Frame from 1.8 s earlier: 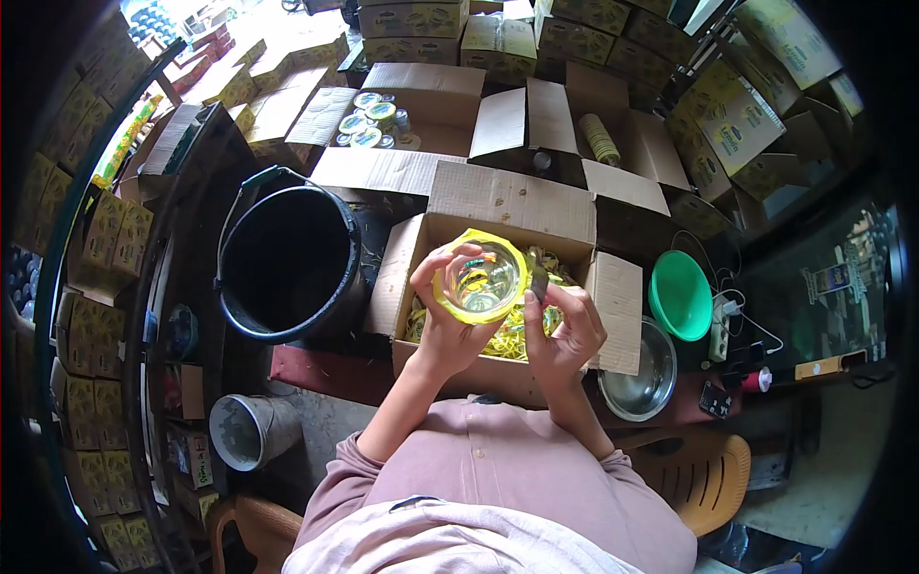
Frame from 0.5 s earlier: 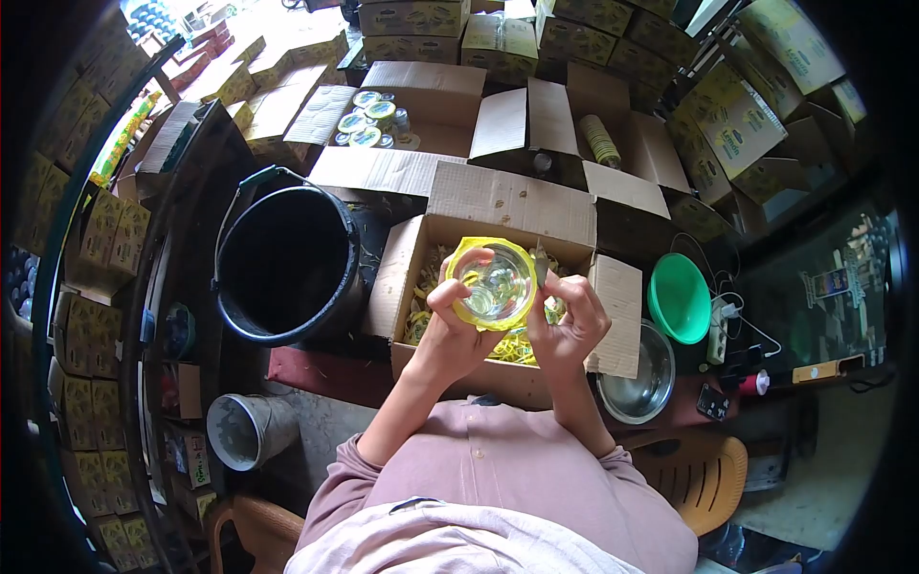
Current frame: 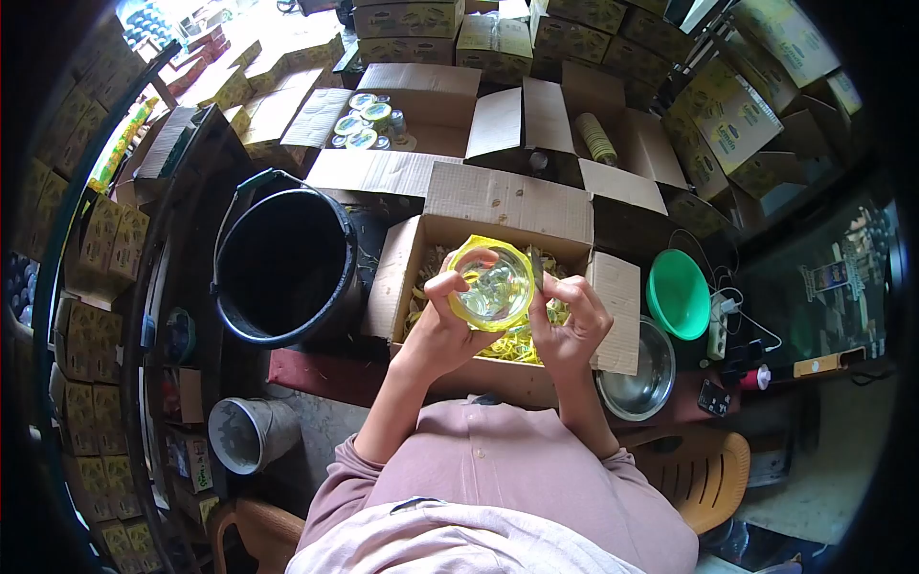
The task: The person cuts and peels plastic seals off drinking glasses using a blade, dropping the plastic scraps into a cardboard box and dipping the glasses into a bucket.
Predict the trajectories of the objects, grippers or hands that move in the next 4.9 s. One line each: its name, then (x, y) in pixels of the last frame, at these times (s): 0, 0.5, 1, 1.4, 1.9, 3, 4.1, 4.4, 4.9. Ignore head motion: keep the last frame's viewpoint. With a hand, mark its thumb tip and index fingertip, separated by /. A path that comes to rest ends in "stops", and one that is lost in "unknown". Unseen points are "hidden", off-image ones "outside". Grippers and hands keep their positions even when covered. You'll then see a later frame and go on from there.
small metal blade: (537, 270) (542, 268) (540, 293) (543, 295) (538, 281) (539, 269) (534, 283) (533, 280) (541, 287)
right hand: (535, 287)/(542, 278) (541, 290)/(546, 279) (532, 312)/(542, 308) (531, 314)/(543, 304) (532, 301)/(541, 293) (535, 294)/(541, 285) (531, 308)/(538, 300) (534, 306)/(539, 296) (538, 310)/(546, 304)

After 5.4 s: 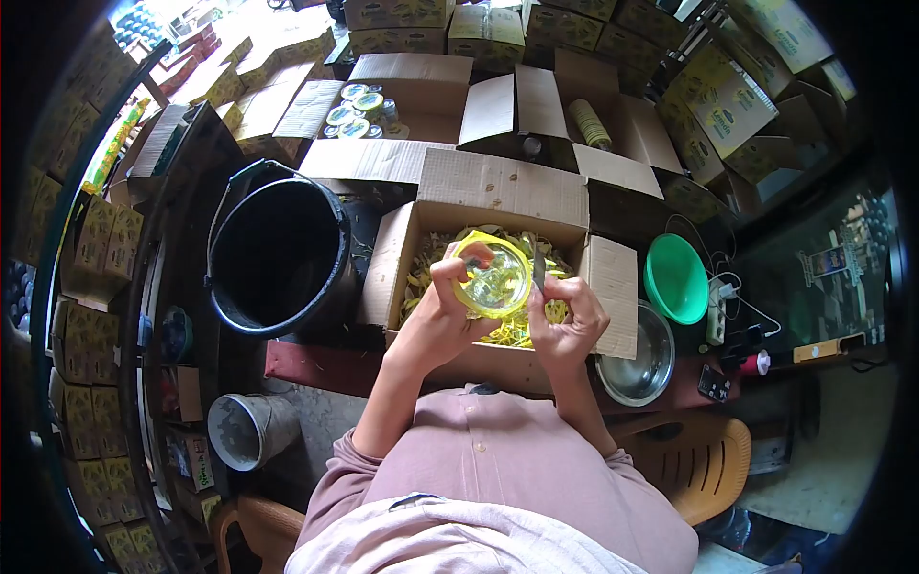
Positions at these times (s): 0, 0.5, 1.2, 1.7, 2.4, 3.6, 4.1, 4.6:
left hand: (498, 317)/(469, 277) (503, 321)/(474, 270) (505, 315)/(467, 253) (509, 315)/(475, 250) (508, 325)/(480, 255) (511, 323)/(492, 252) (513, 308)/(487, 245) (505, 321)/(493, 256)

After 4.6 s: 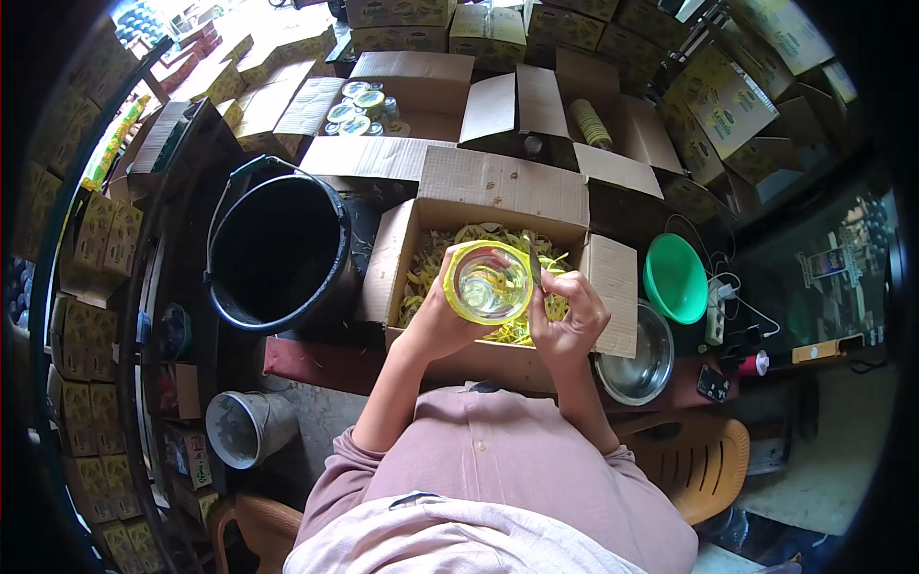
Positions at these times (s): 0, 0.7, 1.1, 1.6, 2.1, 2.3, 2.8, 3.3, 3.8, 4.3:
clear plastic cup with yellow rim: (488, 283) (484, 282) (491, 291) (478, 278) (486, 290) (482, 287) (486, 297) (488, 301) (492, 308) (484, 286)
small metal blade: (534, 263) (541, 274) (535, 265) (530, 279) (535, 265) (535, 276) stops
left hand: (506, 317)/(494, 252) (513, 313)/(492, 247) (512, 322)/(498, 259) (509, 309)/(480, 247) (513, 316)/(487, 255) (512, 319)/(486, 255) (504, 333)/(495, 270) (504, 338)/(494, 272) (503, 348)/(494, 275) (512, 322)/(485, 253)
right hand: (535, 286)/(539, 273) (536, 294)/(546, 289) (532, 291)/(539, 280) (521, 299)/(534, 296) (528, 289)/(537, 281) (530, 298)/(538, 291) (529, 300)/(538, 293) (533, 306)/(543, 298) (529, 303)/(540, 294) (529, 298)/(539, 293)

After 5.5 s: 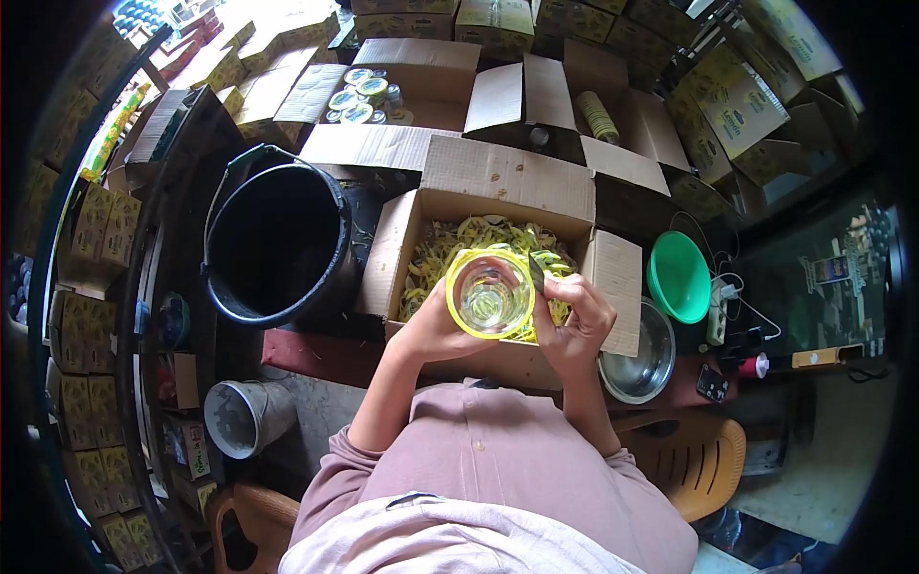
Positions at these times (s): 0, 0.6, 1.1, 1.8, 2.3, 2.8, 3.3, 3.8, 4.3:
left hand: (507, 332)/(505, 271) (519, 322)/(489, 256) (517, 327)/(494, 260) (509, 338)/(496, 265) (505, 348)/(502, 273) (511, 322)/(495, 241) (519, 320)/(491, 251) (514, 325)/(498, 256) (511, 337)/(503, 266)

